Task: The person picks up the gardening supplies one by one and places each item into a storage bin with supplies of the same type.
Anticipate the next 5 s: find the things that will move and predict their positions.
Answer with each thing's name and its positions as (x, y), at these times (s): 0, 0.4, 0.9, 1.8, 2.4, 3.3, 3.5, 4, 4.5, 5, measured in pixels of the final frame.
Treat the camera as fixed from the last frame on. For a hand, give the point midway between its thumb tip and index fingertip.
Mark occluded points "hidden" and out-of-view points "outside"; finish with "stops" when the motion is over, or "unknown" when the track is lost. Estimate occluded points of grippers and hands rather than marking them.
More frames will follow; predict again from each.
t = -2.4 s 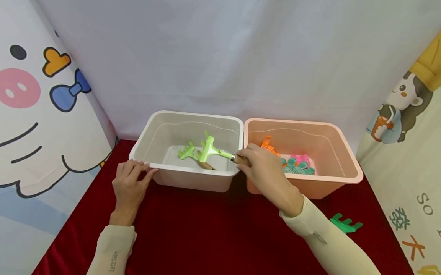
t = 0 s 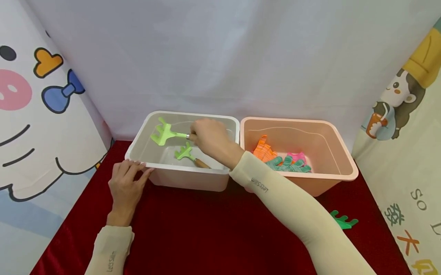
light green hand rake with wooden handle: (181, 135) (177, 135) (176, 136) (175, 141) (177, 142) (184, 143) (191, 147) (206, 165) stops
right hand: (190, 139) (186, 138) (186, 138) (186, 139) (186, 139) (192, 139) (195, 138) (196, 134) (202, 133) (214, 134)

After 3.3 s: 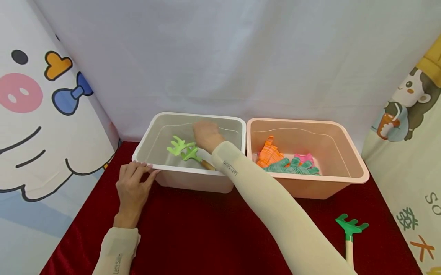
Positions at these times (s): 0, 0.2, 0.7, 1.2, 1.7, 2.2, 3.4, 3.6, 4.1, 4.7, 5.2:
light green hand rake with wooden handle: (191, 144) (198, 149) (213, 166) stops
right hand: (198, 140) (201, 139) (202, 135) (209, 134) (221, 135) (243, 144) (308, 175) (316, 177) (331, 187) (343, 201) (343, 214)

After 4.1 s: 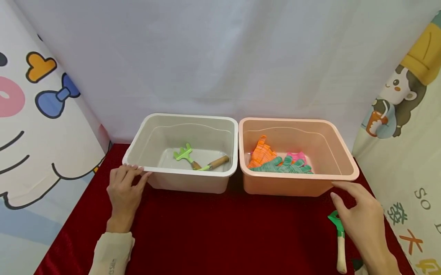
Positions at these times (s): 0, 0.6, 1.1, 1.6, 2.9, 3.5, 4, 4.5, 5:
dark green hand rake with pale handle: (341, 239) (341, 239) (341, 239) (341, 239) (342, 241) (334, 236) (322, 229) (306, 223) (294, 218)
right hand: (323, 185) (334, 198) (334, 211) (329, 220) (329, 240) (327, 236) (318, 226) (302, 220) (292, 215)

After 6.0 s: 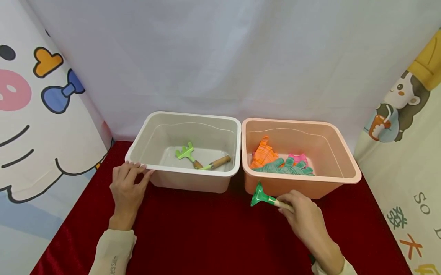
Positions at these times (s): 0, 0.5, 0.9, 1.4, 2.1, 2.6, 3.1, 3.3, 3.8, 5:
dark green hand rake with pale handle: (276, 202) (267, 204) (261, 202) (254, 196) (246, 180) (234, 172) (217, 163) (211, 158) (202, 151) hidden
right hand: (272, 203) (263, 203) (257, 202) (250, 196) (241, 182) (231, 173) (216, 164) (210, 160) (203, 152) unknown

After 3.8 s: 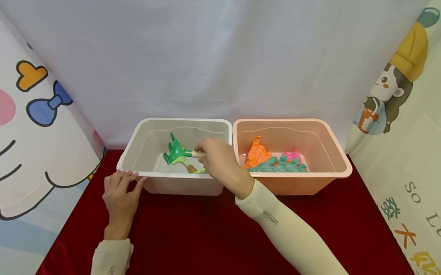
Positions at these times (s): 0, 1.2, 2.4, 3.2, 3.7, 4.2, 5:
dark green hand rake with pale handle: (194, 154) hidden (184, 149) (195, 159) (200, 165) stops

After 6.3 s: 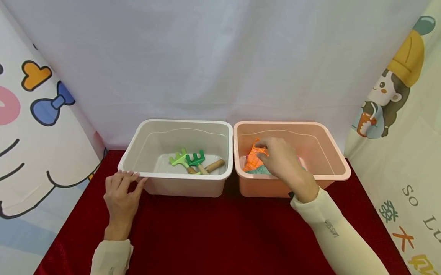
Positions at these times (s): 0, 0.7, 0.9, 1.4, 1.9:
right hand: (252, 151) (268, 152) (273, 153) (285, 156) (299, 158)

